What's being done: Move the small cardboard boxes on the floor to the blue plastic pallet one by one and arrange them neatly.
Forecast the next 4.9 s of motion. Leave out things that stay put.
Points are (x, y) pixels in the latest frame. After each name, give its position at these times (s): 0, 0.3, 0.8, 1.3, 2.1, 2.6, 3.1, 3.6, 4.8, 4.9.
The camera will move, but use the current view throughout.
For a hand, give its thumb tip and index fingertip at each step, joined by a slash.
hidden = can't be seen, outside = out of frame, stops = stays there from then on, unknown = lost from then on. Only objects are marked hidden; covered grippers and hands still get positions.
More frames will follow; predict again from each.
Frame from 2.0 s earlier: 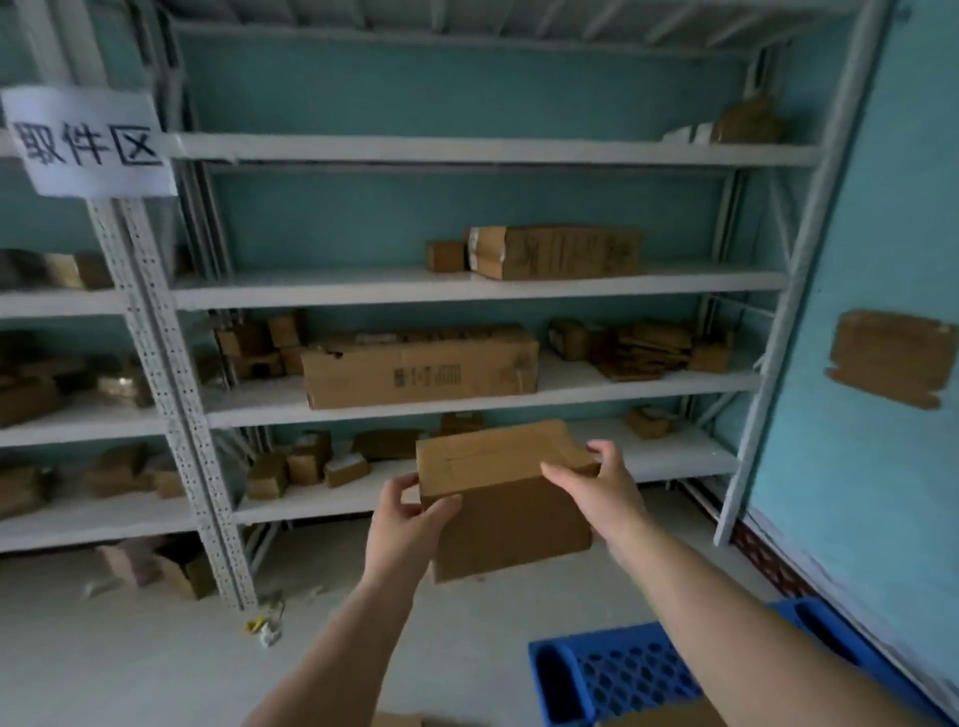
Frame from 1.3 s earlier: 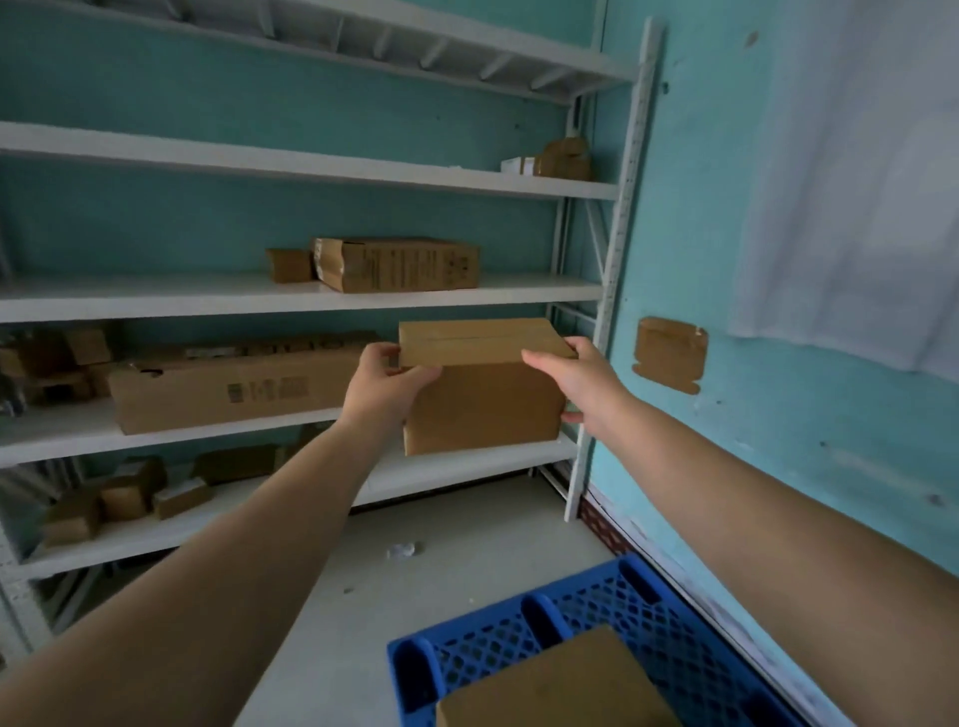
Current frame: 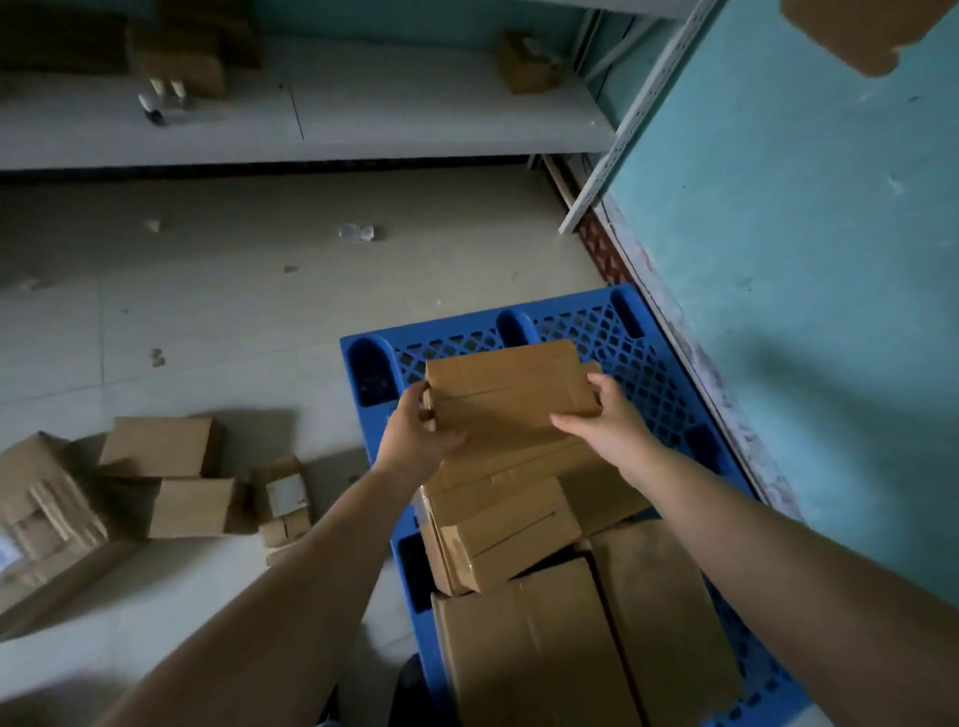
plain taped cardboard box: (506, 402) (498, 454) (493, 482) stops
small cardboard box with white and yellow label: (279, 556) (279, 556) (279, 556) (279, 556) (296, 575) (230, 441) outside hidden (514, 294) (498, 329)
left hand: (463, 432)/(428, 383) (452, 483)/(431, 439) (461, 511)/(445, 482) (297, 521)/(262, 498) (290, 582)/(271, 571) (174, 461)/(188, 465) unknown
right hand: (545, 414)/(578, 377) (523, 465)/(548, 432) (515, 488)/(536, 457) (349, 497)/(352, 435) (317, 591)/(285, 540) (258, 469)/(218, 376) unknown

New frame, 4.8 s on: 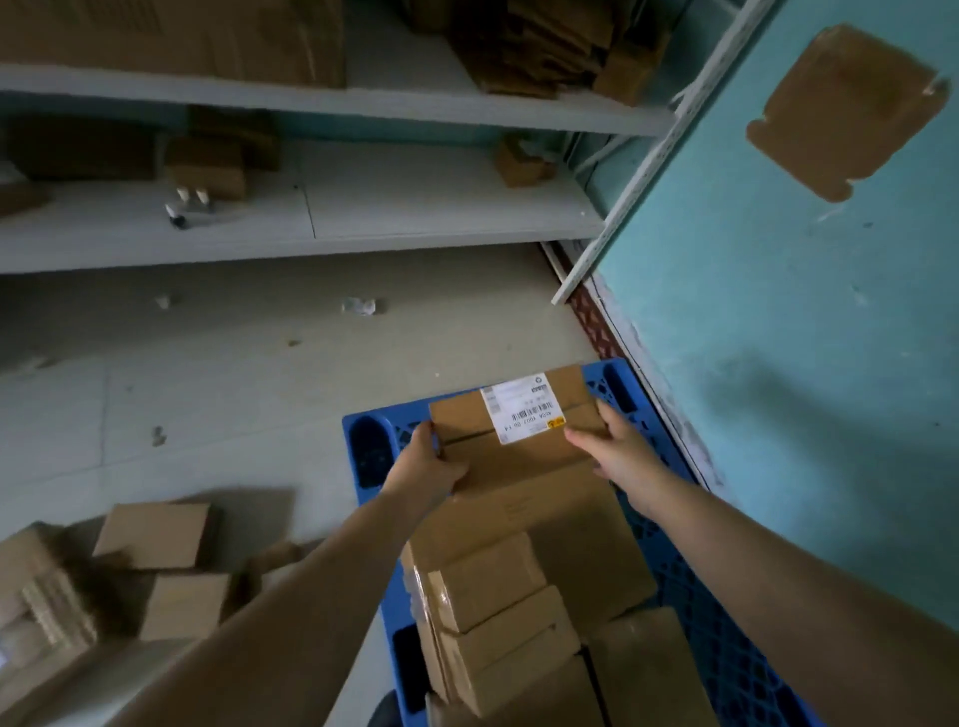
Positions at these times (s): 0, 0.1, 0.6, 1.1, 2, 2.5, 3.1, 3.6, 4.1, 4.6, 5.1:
small cardboard box with white and yellow label: (514, 426) (498, 450) (476, 521) (467, 517) stops
narrow cardboard box with white label: (276, 562) (276, 562) (276, 562) (276, 562) (269, 590) (275, 597) (353, 281) (754, 204) outside (858, 521) (722, 571)
left hand: (463, 453)/(445, 433) (450, 477)/(434, 452) (441, 549)/(423, 512) (389, 538)/(371, 507) (265, 622)/(243, 615) (259, 611)/(254, 601) (312, 298)/(296, 265) (766, 190)/(724, 148) (958, 357)/(926, 312) (840, 515)/(833, 472) (694, 582)/(701, 545)
right hand: (557, 429)/(567, 396) (537, 455)/(542, 430) (498, 524)/(516, 496) (454, 499)/(479, 458) (269, 614)/(305, 562) (275, 594)/(299, 574) (345, 312)/(387, 270) (792, 218)/(856, 200) outside (834, 524)/(894, 564) (684, 585)/(730, 602)

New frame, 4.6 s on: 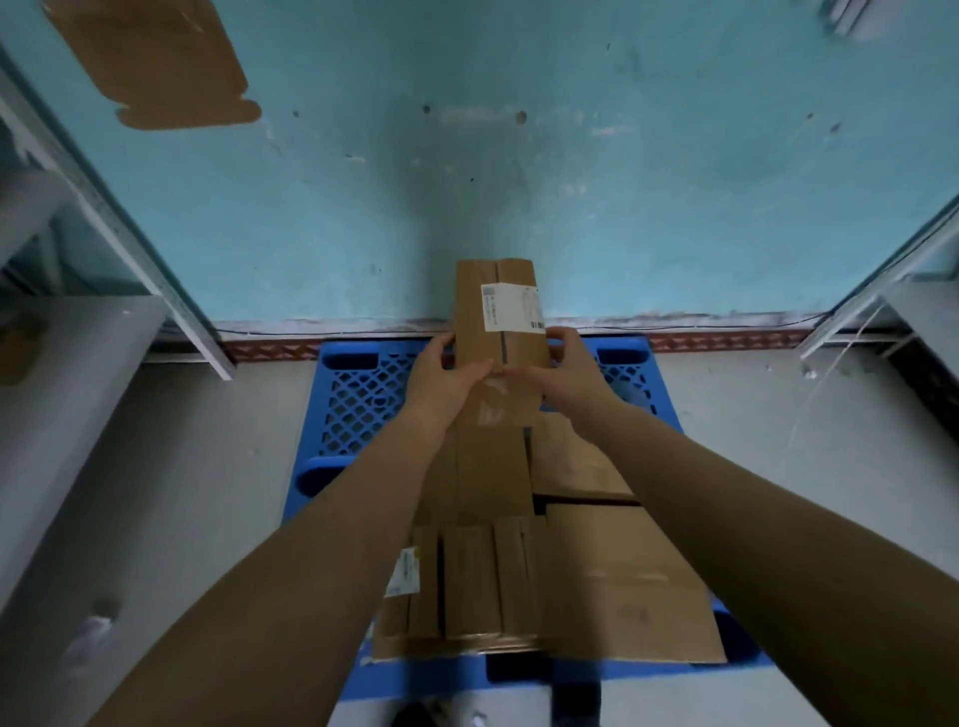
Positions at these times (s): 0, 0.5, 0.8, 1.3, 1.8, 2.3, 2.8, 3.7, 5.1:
narrow cardboard box with white label: (501, 337) (512, 403) (504, 458) (496, 470) hidden hidden hidden hidden hidden
left hand: (492, 354)/(464, 329) (513, 431)/(490, 407) (505, 492)/(480, 469) (470, 482)/(439, 460) (275, 665)/(188, 678) unknown
right hand: (496, 363)/(532, 333) (513, 438)/(533, 406) (503, 491)/(524, 460) (479, 488)/(499, 447) (323, 569)/(313, 501) unknown

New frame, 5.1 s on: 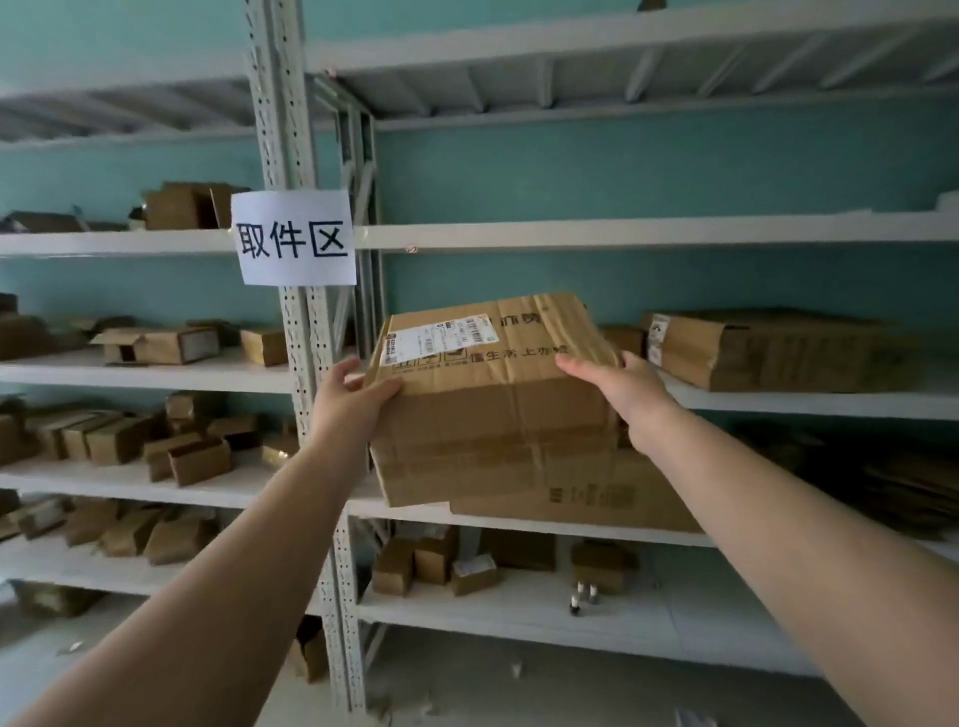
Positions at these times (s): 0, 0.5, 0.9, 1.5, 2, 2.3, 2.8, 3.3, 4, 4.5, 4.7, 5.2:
larger creased cardboard box with printed text and label: (494, 397) (800, 634) hidden hidden hidden hidden hidden hidden hidden hidden hidden hidden
left hand: (400, 372)/(361, 355) (628, 464)/(614, 450) outside unknown
right hand: (556, 346)/(589, 348) outside unknown

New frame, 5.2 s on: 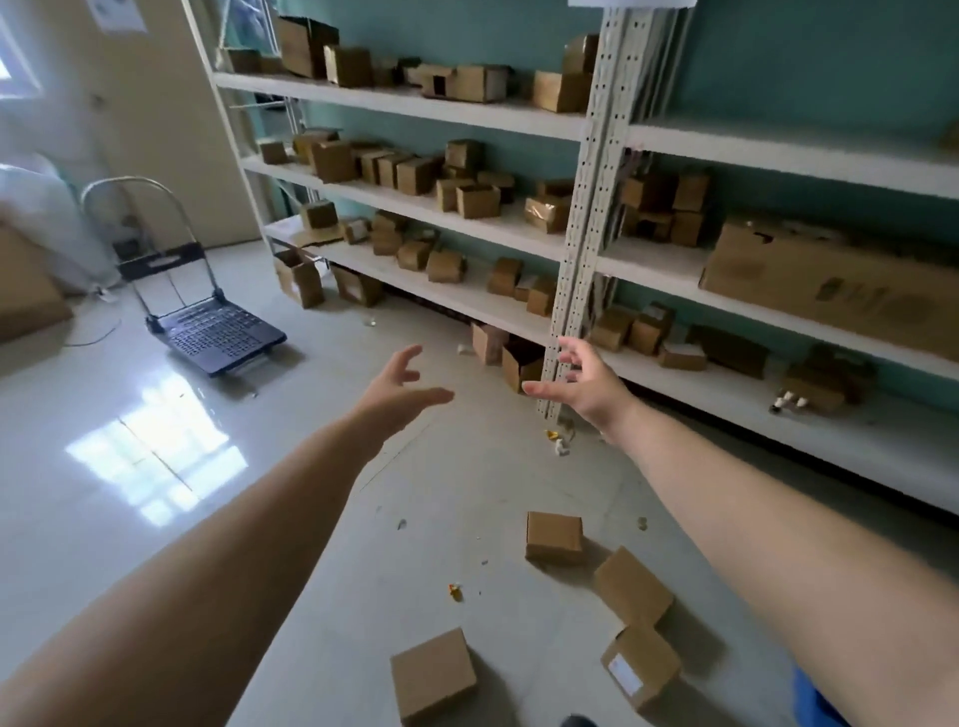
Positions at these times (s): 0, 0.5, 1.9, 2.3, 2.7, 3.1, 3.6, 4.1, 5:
smooth flat cardboard box: (433, 675) (433, 675) (407, 645) (352, 419) (455, 194) (573, 188) (850, 241) outside outside
left hand: (454, 390)/(426, 345) (415, 500)/(380, 477) (390, 662)/(369, 665) (324, 430)/(294, 428) (410, 173)/(371, 166) (530, 167)/(491, 147) (795, 206)/(760, 178) outside outside
right hand: (521, 384)/(554, 340) (472, 486)/(476, 439) (426, 638)/(434, 608) (388, 422)/(396, 394) (492, 193)/(512, 177) (620, 173)/(642, 166) (926, 245)/outside outside unknown

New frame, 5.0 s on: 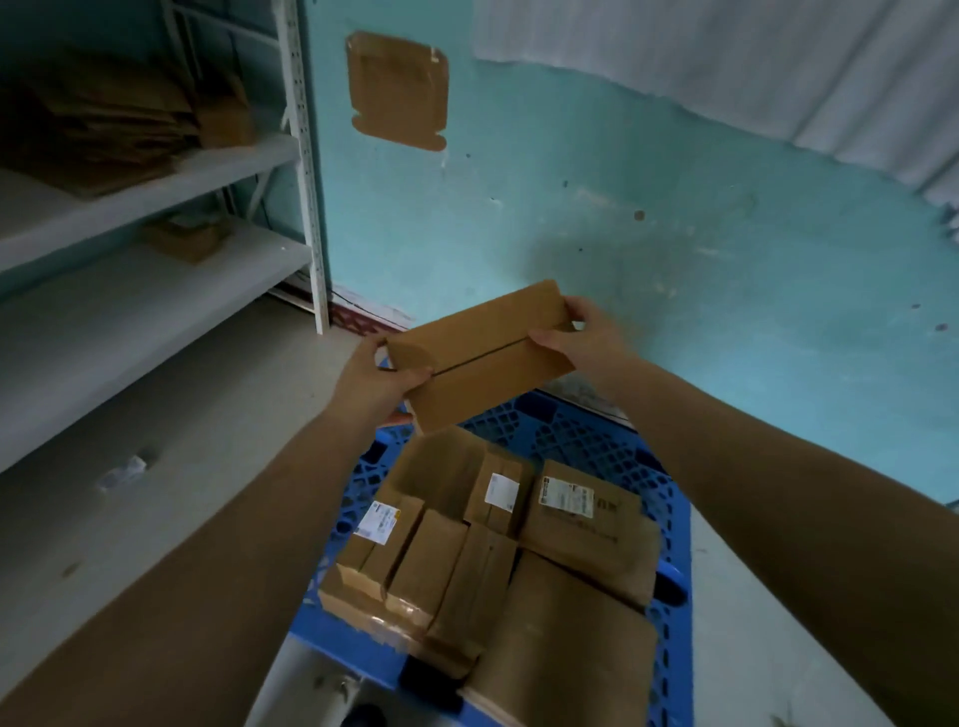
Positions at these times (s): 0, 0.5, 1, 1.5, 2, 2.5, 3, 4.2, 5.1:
smooth flat cardboard box: (479, 355) (452, 410) (455, 467) (455, 471) hidden hidden hidden hidden hidden
small stubby cardboard box with side label: hidden hidden hidden hidden outside outside outside outside (10, 388)
left hand: (430, 366)/(400, 337) (425, 444)/(408, 432) (438, 486)/(428, 486) (435, 457)/(417, 442) (138, 622)/(89, 629) outside outside outside outside
right hand: (528, 328)/(549, 300) (476, 391)/(485, 363) (463, 448)/(474, 426) (442, 447)/(457, 415) (220, 532)/(237, 474) outside outside outside outside/(65, 316)

